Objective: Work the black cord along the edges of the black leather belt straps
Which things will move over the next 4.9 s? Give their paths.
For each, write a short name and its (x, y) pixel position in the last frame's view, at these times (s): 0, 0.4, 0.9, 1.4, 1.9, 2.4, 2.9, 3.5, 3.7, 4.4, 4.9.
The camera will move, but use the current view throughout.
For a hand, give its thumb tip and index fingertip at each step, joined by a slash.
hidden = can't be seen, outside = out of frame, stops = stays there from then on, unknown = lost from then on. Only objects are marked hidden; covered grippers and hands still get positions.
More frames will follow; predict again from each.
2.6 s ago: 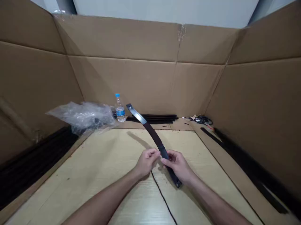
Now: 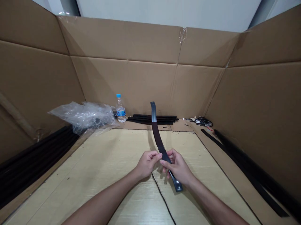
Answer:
black leather strap with cord-wrapped middle: (159, 140) (151, 138) (155, 140) (157, 139) (152, 137) (155, 139) (157, 139) (158, 138) (158, 138) (159, 140) (160, 140)
right hand: (160, 160)/(166, 158) (162, 157)/(162, 151) (165, 153)/(165, 158) (160, 159)/(165, 158) (161, 161)/(161, 152) (165, 154)/(167, 158) (159, 161)/(164, 157) (165, 151)/(164, 161) (165, 150)/(166, 164) (166, 150)/(167, 164) (167, 149)/(170, 165)

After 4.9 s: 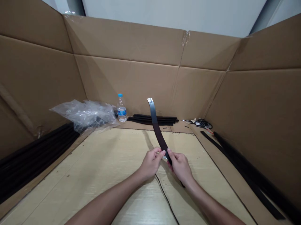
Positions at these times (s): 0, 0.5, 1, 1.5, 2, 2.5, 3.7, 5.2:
black leather strap with cord-wrapped middle: (160, 140) (157, 138) (155, 142) (154, 145) (156, 143) (153, 145) (156, 142) (154, 146)
thin black cord: (166, 196) (161, 192) (162, 194) (162, 195) (165, 194) (161, 195) (160, 195) (162, 197)
left hand: (166, 151)/(162, 159) (161, 149)/(156, 156) (165, 154)/(163, 155) (168, 160)/(167, 162) (167, 156)/(165, 158) (165, 156)/(160, 157) (164, 156)/(160, 161) (162, 157)/(161, 161)
right hand: (167, 149)/(169, 166) (164, 151)/(163, 163) (159, 164)/(165, 161) (165, 151)/(165, 166) (166, 150)/(165, 166) (162, 159)/(160, 160) (159, 163)/(168, 161) (161, 166)/(161, 160)

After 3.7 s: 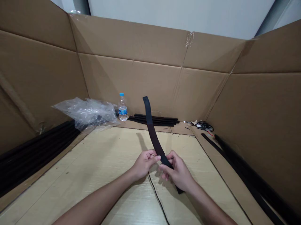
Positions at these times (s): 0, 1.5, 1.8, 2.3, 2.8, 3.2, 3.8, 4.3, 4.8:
black leather strap with cord-wrapped middle: (156, 142) (153, 147) (156, 144) (153, 143) (152, 143) (156, 143) (151, 141) (150, 145) (147, 146)
right hand: (158, 164)/(167, 163) (160, 167)/(160, 162) (161, 162)/(165, 160) (158, 169)/(161, 162) (160, 164)/(160, 153) (158, 165)/(165, 161) (161, 162)/(161, 155) (158, 167)/(166, 163) (163, 159)/(165, 163)

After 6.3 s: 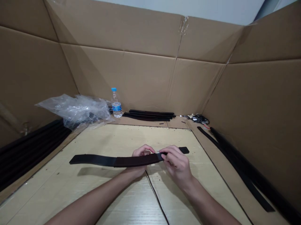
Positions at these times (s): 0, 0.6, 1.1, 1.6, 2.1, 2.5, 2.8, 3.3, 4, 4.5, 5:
black leather strap with cord-wrapped middle: (137, 161) (133, 171) (143, 136) (149, 136) (148, 136) (149, 138) (150, 139) (150, 141) (152, 140) (155, 140) (156, 137)
left hand: (155, 153)/(153, 155) (155, 157)/(149, 156) (157, 154)/(156, 149) (158, 152)/(158, 151) (158, 151)/(157, 155) (159, 153)/(158, 158) (159, 154)/(160, 158) (161, 154)/(160, 157) (163, 154)/(158, 156) (159, 150)/(156, 155) (158, 149)/(155, 153)
right hand: (164, 155)/(163, 165) (163, 159)/(163, 168) (159, 155)/(161, 152) (157, 154)/(158, 145) (158, 152)/(156, 148) (160, 150)/(161, 153) (160, 149)/(162, 155) (160, 150)/(159, 161) (160, 148)/(159, 156) (160, 147)/(158, 153) (162, 146)/(158, 151)

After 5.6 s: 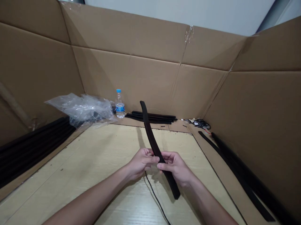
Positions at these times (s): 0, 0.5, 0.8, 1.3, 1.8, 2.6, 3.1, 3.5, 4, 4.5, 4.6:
black leather strap with cord-wrapped middle: (154, 146) (152, 143) (153, 142) (152, 139) (146, 139) (152, 143) (152, 145) (154, 148) (150, 147) (148, 147) (148, 147)
plain black leather strap: (236, 173) (236, 173) (236, 173) (236, 173) (236, 173) (236, 173) (236, 173) (236, 173) (236, 173) (232, 168) (232, 168)
thin black cord: (156, 198) (154, 196) (153, 194) (153, 194) (154, 194) (156, 195) (162, 190) (170, 208) (165, 191) (166, 197) (166, 198)
left hand: (163, 160)/(161, 157) (161, 159)/(161, 158) (160, 158)/(160, 159) (161, 154)/(153, 157) (160, 157)/(160, 153) (161, 155)/(162, 150) (161, 154)/(155, 144) (159, 153)/(155, 143) (153, 153)/(154, 143) unknown
right hand: (157, 167)/(153, 155) (158, 158)/(158, 155) (158, 158)/(157, 156) (156, 159)/(157, 153) (156, 159)/(156, 150) (157, 160)/(157, 154) (153, 160)/(155, 156) (152, 161)/(156, 158) (196, 145)/(200, 143) (216, 159)/(220, 157) (216, 160)/(220, 158)

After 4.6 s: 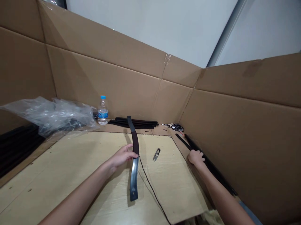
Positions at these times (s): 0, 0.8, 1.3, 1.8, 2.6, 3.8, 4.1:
black leather strap with cord-wrapped middle: (136, 151) (135, 149) (134, 147) (140, 157) stops
plain black leather strap: (198, 157) (184, 166) (170, 183) (174, 169) (170, 166) stops
thin black cord: (153, 191) (154, 191) (151, 166) (157, 163) (156, 164) (177, 176) (176, 176)
small metal thread snips: (157, 154) (157, 154) (157, 154) (157, 154) (157, 154) (146, 167) (146, 166)
left hand: (139, 156)/(140, 148) (138, 155)/(139, 145) (137, 152)/(138, 143) (142, 163)/(144, 154) (142, 164)/(142, 157) (143, 162)/(143, 155) (144, 162)/(143, 154)
right hand: (188, 155)/(191, 153) (181, 156)/(180, 162) (167, 172)/(164, 181) (170, 155)/(170, 161) (169, 155)/(165, 151) (145, 166)/(145, 176) (145, 164)/(144, 173)

